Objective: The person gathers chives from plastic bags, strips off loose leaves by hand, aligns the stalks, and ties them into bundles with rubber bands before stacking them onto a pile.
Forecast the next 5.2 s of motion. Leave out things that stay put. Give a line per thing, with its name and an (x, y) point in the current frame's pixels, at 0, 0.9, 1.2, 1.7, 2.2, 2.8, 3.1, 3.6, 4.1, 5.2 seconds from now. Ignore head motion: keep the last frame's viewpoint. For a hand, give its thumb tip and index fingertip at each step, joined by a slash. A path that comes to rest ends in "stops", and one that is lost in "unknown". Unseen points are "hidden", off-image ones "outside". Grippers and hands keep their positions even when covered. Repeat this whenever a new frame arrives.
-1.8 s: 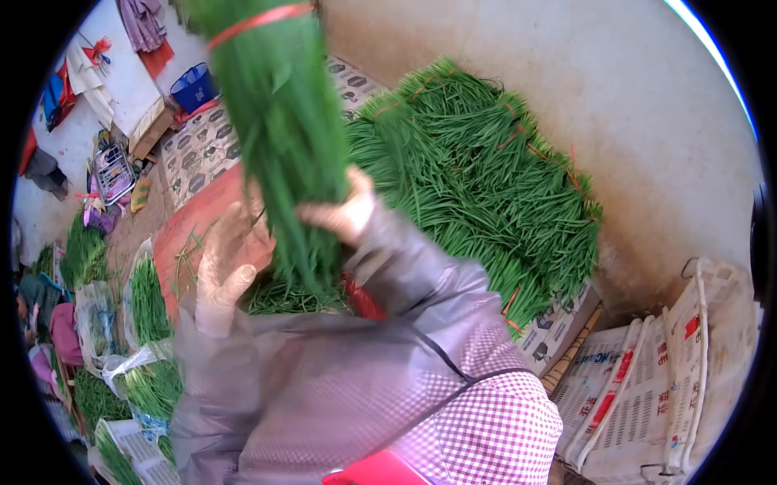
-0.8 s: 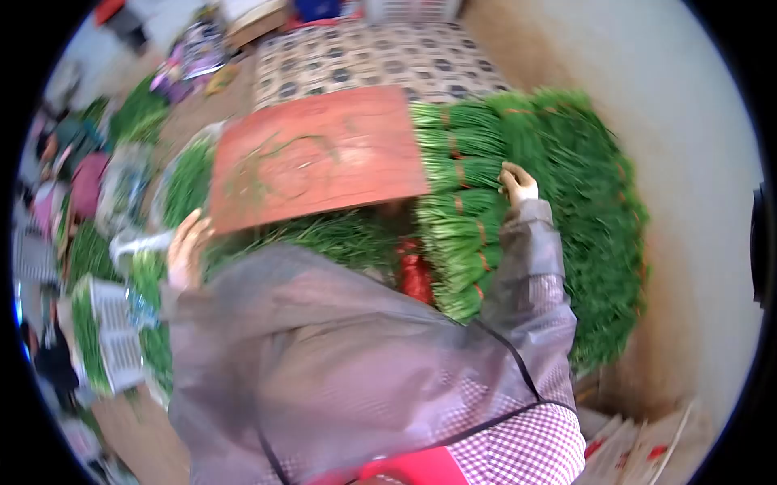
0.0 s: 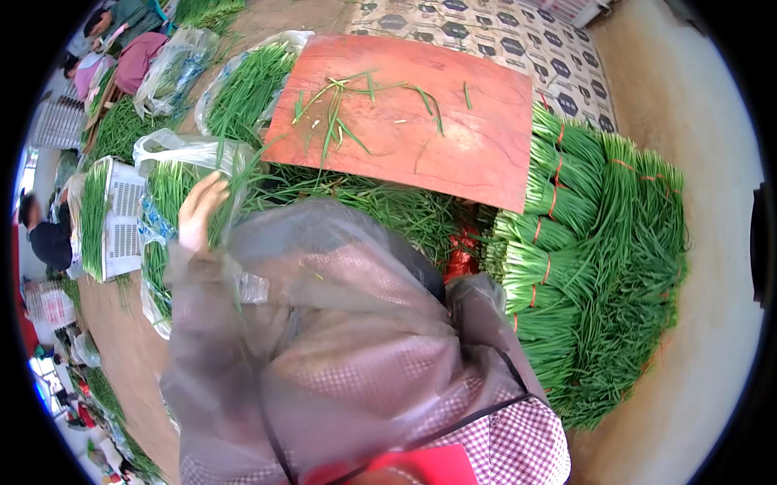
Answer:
untied bunch of chives: (170, 200) (170, 200) (170, 200) (170, 200) (170, 200) (170, 200) (178, 207) (185, 198) (185, 196) (162, 217)
thin red tie band: hidden hidden (436, 225) (470, 104) (432, 121) (420, 118) stops
small clump of chive scraps: (340, 109) (329, 89) (306, 105) stops
left hand: (213, 193)/(216, 175) (360, 133)/(344, 99) (338, 152)/(317, 123) (311, 169)/(291, 138) (271, 251)/(270, 224) (174, 223)/(177, 210) (147, 214)/(134, 212) (145, 205)/(140, 194) (180, 210)/(150, 200) (166, 234)/(145, 221)
right hand: (446, 259)/(447, 262) (440, 253)/(439, 257) (463, 185)/(448, 188) (471, 102)/(465, 87) (406, 122)/(403, 121) (186, 191)/(186, 194) (178, 159)/(183, 159) (165, 167)/(185, 143) (173, 145)/(188, 139) (161, 198)/(169, 167)

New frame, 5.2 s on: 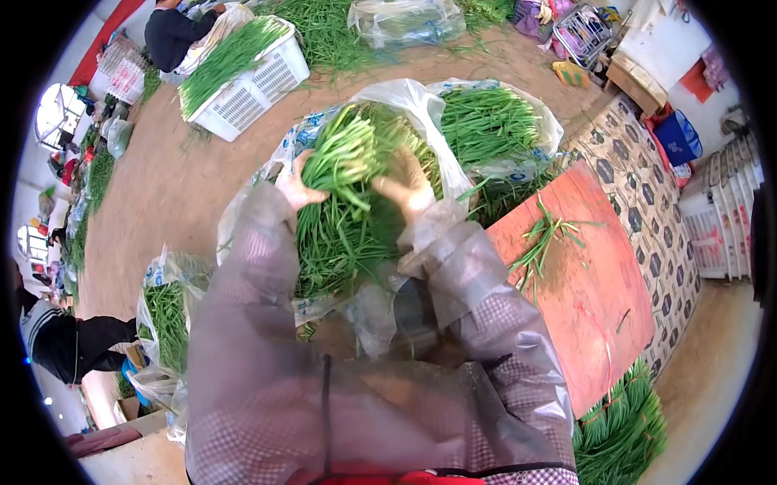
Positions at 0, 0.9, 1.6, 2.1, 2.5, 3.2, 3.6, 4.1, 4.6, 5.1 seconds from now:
untied bunch of chives: (342, 182) (346, 285) (324, 306) (277, 350) (288, 338) (434, 282) (396, 287) (381, 295) (426, 300) (453, 292)
left hand: (326, 196)/(309, 152) (329, 344)/(318, 279) (311, 340)/(332, 307) (317, 407)/(314, 365) (357, 426)/(361, 375) (390, 388)/(360, 326) (373, 340)/(380, 278) (375, 320)/(370, 277) (432, 370)/(438, 291) (385, 359)/(389, 294)
right hand: (377, 181)/(399, 146) (368, 282)/(385, 234) (336, 343)/(335, 299) (343, 424)/(301, 378) (370, 431)/(339, 394) (454, 333)/(430, 286) (404, 335)/(396, 293) (380, 343)/(375, 275) (418, 354)/(398, 303) (441, 341)/(429, 289)

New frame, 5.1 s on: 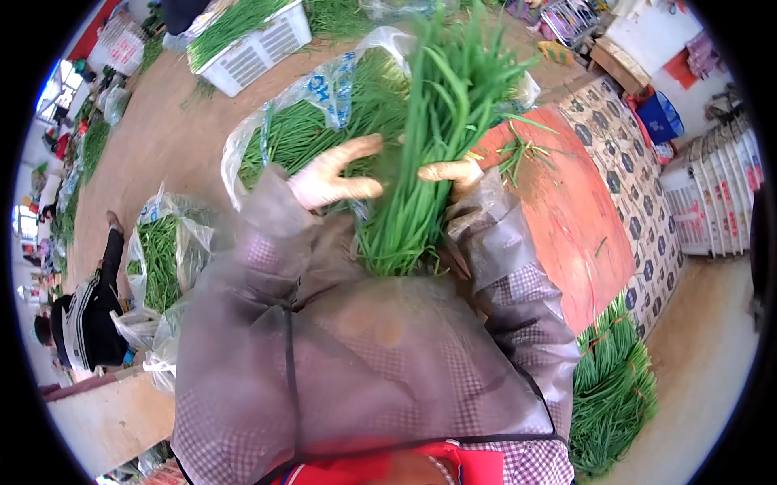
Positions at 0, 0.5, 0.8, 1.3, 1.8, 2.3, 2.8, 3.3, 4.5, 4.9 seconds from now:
untied bunch of chives: (431, 145) (628, 122) (610, 147) (597, 131) (592, 123) (494, 162) (368, 191) (339, 190) (345, 185) (350, 184)
left hand: (373, 191)/(379, 142) (620, 170)/(632, 101) (602, 178)/(618, 134) (602, 157)/(596, 129) (602, 148)/(601, 117) (514, 158)/(532, 124) (362, 158)/(369, 138) (276, 143)/(275, 149) (283, 161)/(284, 165) (285, 168)/(292, 170)
right hand: (422, 169)/(410, 136) (618, 138)/(618, 104) (595, 177)/(601, 137) (583, 158)/(587, 134) (603, 125)/(592, 110) (485, 184)/(470, 138) (392, 222)/(383, 195) (491, 206)/(484, 211) (433, 194)/(437, 202) (398, 234)/(413, 197)

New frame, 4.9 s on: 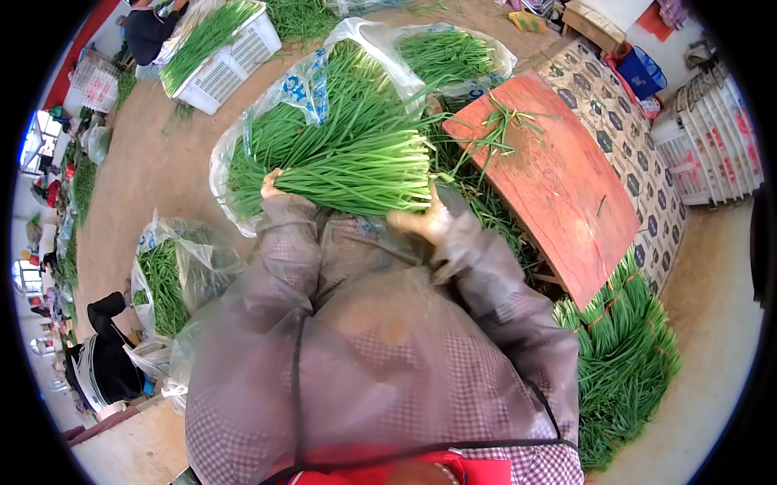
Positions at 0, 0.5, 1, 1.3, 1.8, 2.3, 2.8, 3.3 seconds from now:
untied bunch of chives: (340, 177) (328, 186) (321, 202) (318, 198) (299, 199) (299, 205) stops
handful of loose chive leaves: hidden (478, 238) (430, 237) (455, 229) (497, 216) (451, 222) (472, 225) (491, 228)
left hand: (272, 171)/(280, 172) (260, 168)/(262, 173) (244, 169)/(245, 163) (244, 167)/(243, 161) (227, 179)/(225, 172) (228, 177)/(227, 169) (218, 179)/(217, 170) (214, 188)/(214, 178)
right hand: (393, 216)/(403, 177) (464, 222)/(460, 223) (426, 211)/(417, 213) (384, 202)/(380, 195) (516, 179)/(495, 184) (453, 205)/(449, 215) (389, 210)/(385, 209) (485, 233)/(493, 218)

